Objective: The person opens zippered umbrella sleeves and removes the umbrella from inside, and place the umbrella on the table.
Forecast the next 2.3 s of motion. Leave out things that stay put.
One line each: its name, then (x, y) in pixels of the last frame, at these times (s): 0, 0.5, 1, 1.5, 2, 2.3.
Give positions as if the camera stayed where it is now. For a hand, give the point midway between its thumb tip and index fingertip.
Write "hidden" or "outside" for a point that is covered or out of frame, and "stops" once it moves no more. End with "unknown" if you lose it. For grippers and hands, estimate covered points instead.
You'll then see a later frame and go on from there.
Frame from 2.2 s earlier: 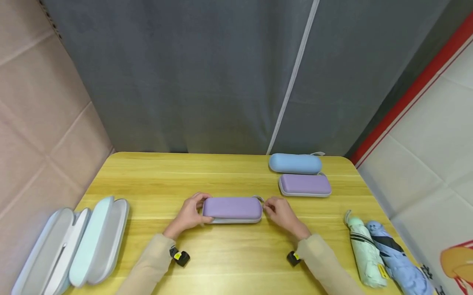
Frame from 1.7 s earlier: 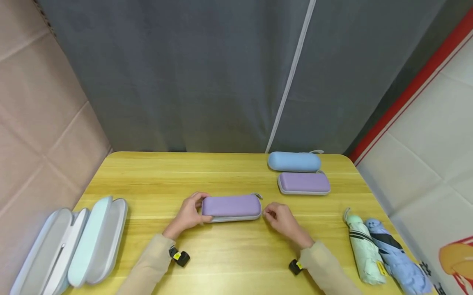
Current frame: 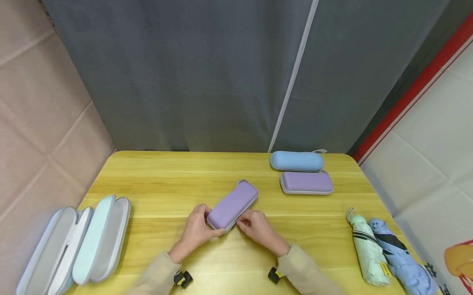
left hand: (218, 225) (220, 227) (225, 226) (222, 219) (227, 184) (227, 188)
right hand: (239, 225) (237, 229) (239, 235) (247, 234) (249, 233) (252, 233)

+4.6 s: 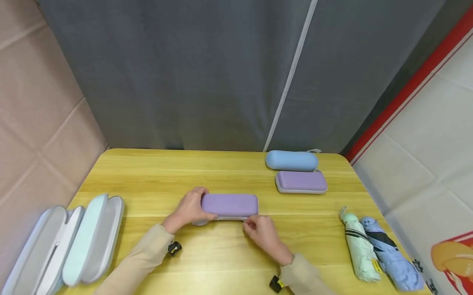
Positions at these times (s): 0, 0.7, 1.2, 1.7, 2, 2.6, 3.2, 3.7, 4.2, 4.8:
purple zippered umbrella case: (229, 206) (227, 208) (227, 208) (228, 208) (228, 211) (225, 219) (226, 219) (222, 218) (216, 217) (215, 217)
left hand: (212, 208) (208, 209) (207, 209) (207, 208) (206, 202) (215, 194) (227, 205) (221, 207) (211, 209) (211, 210)
right hand: (243, 227) (224, 228) (231, 213) (250, 210) (250, 220) (235, 246) (242, 233) (238, 222) (228, 210) (222, 209)

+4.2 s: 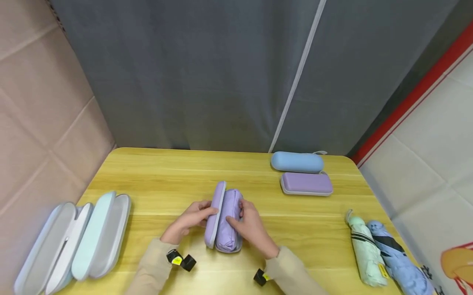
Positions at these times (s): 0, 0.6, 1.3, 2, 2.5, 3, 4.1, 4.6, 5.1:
purple zippered umbrella case: (221, 217) (220, 217) (220, 216) (181, 214) (158, 218) (151, 219) stops
folded purple umbrella: (231, 220) (231, 220) (234, 218) (273, 227) (308, 234) (342, 244) stops
left hand: (216, 209) (216, 210) (215, 208) (169, 207) (148, 210) (145, 214) (145, 207) (183, 191) (236, 180)
right hand: (233, 210) (227, 209) (231, 206) (271, 215) (307, 222) (342, 232) (343, 232) (338, 218) (334, 198)

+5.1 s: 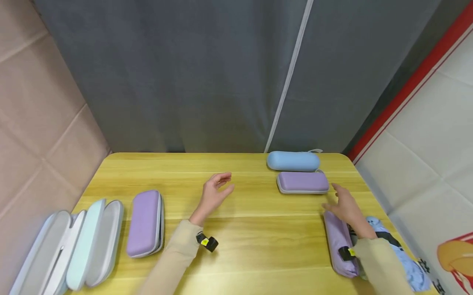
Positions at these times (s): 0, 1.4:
left hand: (232, 181) (256, 179)
right hand: (330, 196) (312, 184)

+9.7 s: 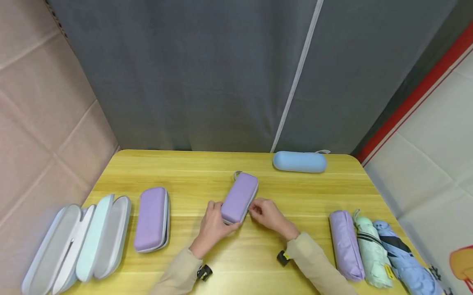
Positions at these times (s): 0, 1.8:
right hand: (250, 213) (263, 217)

